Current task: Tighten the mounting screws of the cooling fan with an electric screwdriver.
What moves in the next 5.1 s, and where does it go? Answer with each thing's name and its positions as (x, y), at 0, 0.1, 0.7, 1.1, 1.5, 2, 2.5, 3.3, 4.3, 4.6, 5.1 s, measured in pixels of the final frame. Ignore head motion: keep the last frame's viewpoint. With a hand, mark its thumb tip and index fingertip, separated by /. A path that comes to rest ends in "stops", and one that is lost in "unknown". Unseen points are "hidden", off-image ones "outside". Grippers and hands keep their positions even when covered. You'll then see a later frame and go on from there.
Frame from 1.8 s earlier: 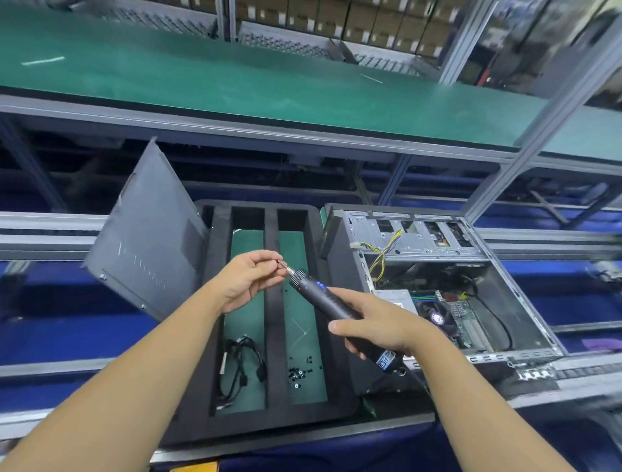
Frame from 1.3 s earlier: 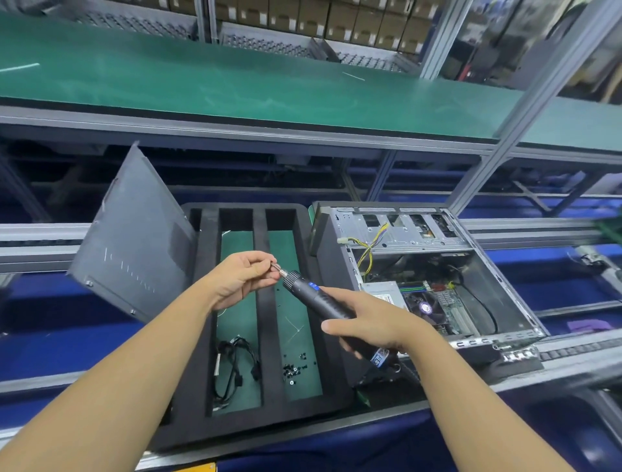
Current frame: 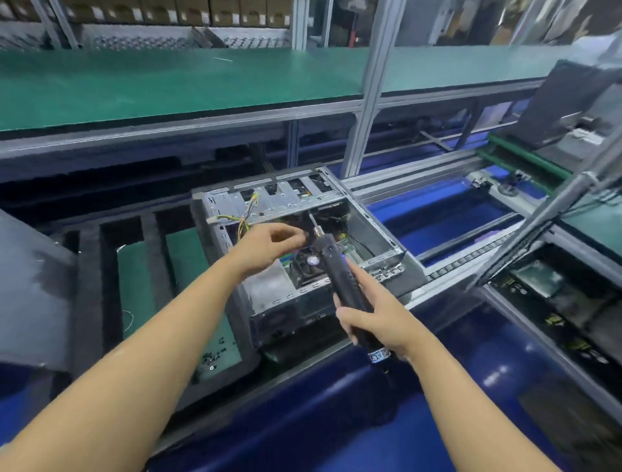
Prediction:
black electric screwdriver: (347, 289) (366, 303) (370, 395) (351, 393) (348, 386) (345, 385) stops
small screw: (310, 214) (330, 226) (332, 322) (319, 331) (317, 327) hidden hidden hidden hidden hidden hidden
left hand: (304, 239)/(305, 238) (311, 271)/(300, 252) (304, 307)/(294, 291) (307, 304)/(295, 292) (308, 305)/(294, 291) (308, 304)/(293, 292) (320, 305)/(320, 277) (309, 321)/(308, 322) (315, 303)/(291, 288) (314, 302)/(288, 289) (314, 302)/(288, 294)
right hand: (335, 311)/(339, 257) (358, 326)/(358, 272) (361, 412)/(357, 355) (345, 413)/(341, 357) (340, 402)/(338, 350) (334, 403)/(342, 347) (327, 405)/(339, 351) (333, 401)/(341, 345) (329, 397)/(338, 344) (332, 397)/(339, 340) (334, 402)/(337, 346)

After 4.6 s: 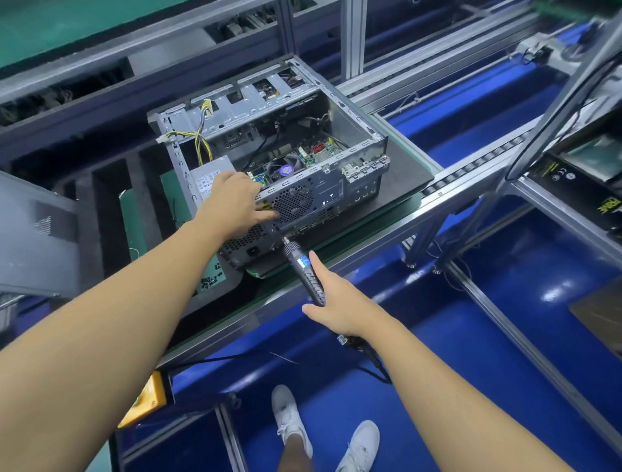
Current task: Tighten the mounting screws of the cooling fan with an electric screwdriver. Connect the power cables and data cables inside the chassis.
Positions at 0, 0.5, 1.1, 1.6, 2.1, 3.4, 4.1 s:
black electric screwdriver: (316, 290) (316, 290) (355, 265) (320, 237) (134, 214) outside hidden
left hand: (281, 212)/(253, 202) (280, 212)/(251, 207) (275, 235)/(265, 174) (267, 226)/(268, 179) (91, 183)/(134, 178) outside outside
right hand: (304, 303)/(313, 248) (305, 308)/(311, 254) (345, 285)/(341, 256) (305, 258)/(301, 213) (117, 220)/(113, 189) outside outside

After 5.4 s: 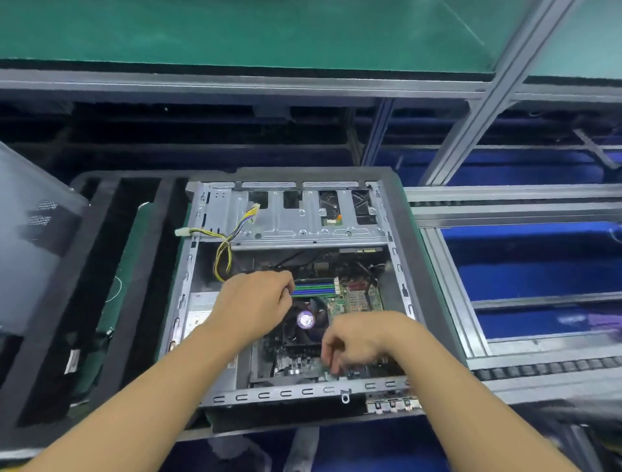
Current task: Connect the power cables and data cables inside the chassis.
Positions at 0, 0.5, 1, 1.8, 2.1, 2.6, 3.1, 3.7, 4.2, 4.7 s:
thin fan cable with white plug: hidden hidden (351, 354) (334, 336) (339, 340) (340, 344) (343, 351) (346, 354) stops
left hand: (285, 285)/(289, 286) (291, 283)/(291, 283) (290, 285)/(290, 287) (324, 334)/(322, 341) (325, 332)/(326, 339) (328, 334)/(327, 340) (325, 320)/(324, 331) (320, 315)/(319, 325) stops
right hand: (343, 356)/(326, 361) (326, 383)/(322, 385) (353, 351)/(350, 357) (346, 335)/(339, 333) (344, 339)/(335, 334) (345, 348)/(337, 337) (356, 342)/(347, 348) (357, 346)/(343, 340) (348, 350)/(343, 341) (359, 353)/(344, 343)

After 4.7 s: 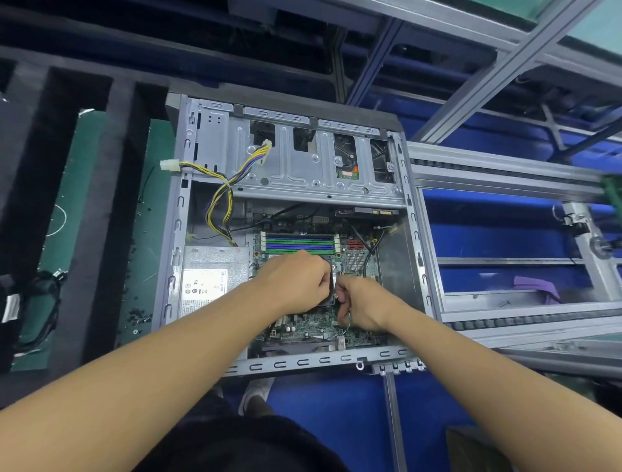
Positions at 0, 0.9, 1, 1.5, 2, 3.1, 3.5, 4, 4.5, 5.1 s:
yellow and black power cable: (212, 173) (212, 173) (212, 173) (210, 173) (208, 173) (287, 244) (298, 255) (306, 261) (303, 244) (304, 248)
yellow, blue and purple power cable: (252, 161) (252, 161) (252, 161) (252, 162) (254, 158) (308, 259) (320, 250) (291, 203) (283, 192) (299, 225)
left hand: (323, 278)/(320, 287) (325, 271)/(327, 277) (325, 270)/(322, 274) (231, 214)/(227, 204) (245, 229)/(229, 212) (296, 259)/(293, 257) (298, 263)/(282, 266) (275, 222)/(266, 236) (288, 204)/(261, 223) (288, 235)/(277, 243)
right hand: (355, 313)/(344, 304) (351, 305)/(339, 296) (351, 302)/(338, 290) (243, 191)/(241, 202) (237, 161)/(255, 155) (305, 235)/(292, 222) (303, 260)/(297, 245) (329, 239)/(330, 234) (326, 235)/(324, 239) (321, 224)/(322, 233)

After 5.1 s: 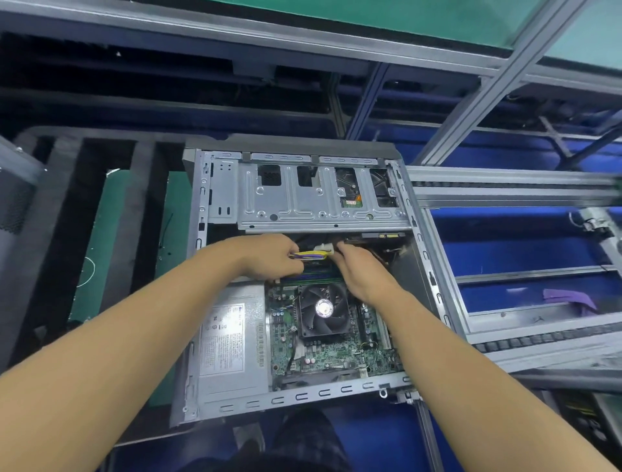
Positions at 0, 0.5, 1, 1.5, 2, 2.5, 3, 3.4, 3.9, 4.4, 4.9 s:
yellow, blue and purple power cable: (310, 255) (303, 249) hidden hidden hidden hidden hidden (303, 248) (332, 254) (325, 259) (326, 260)
left hand: (300, 266)/(290, 274) (291, 258)/(278, 268) (283, 240)/(275, 261) (283, 241)/(276, 257) (280, 240)/(275, 259) (280, 241)/(276, 261) (283, 242)/(274, 262) (292, 259)/(288, 266) (327, 261)/(312, 273) (321, 263)/(308, 275) (320, 260)/(316, 268)
right hand: (331, 253)/(333, 262) (338, 266)/(329, 263) (335, 251)/(335, 254) (328, 253)/(336, 257) (326, 251)/(335, 253) (324, 250)/(333, 251) (327, 253)/(333, 257) (320, 253)/(324, 255) (322, 270)/(327, 263) (322, 269)/(336, 238) (330, 273)/(330, 244)

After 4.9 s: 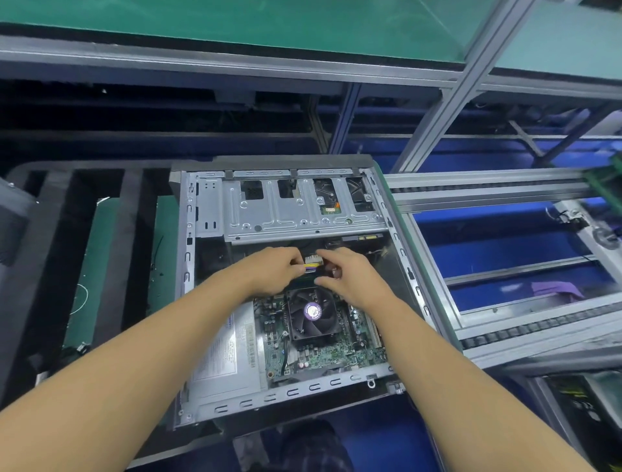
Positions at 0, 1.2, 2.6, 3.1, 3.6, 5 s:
left hand: (305, 265)/(302, 273) (278, 253)/(275, 265) (284, 256)/(272, 263) (286, 256)/(275, 264) (286, 258)/(275, 267) (99, 285)/(117, 281)
right hand: (316, 278)/(314, 250) (328, 255)/(333, 264) (334, 255)/(344, 268) (324, 255)/(337, 268) (318, 253)/(329, 267) (153, 268)/(127, 276)

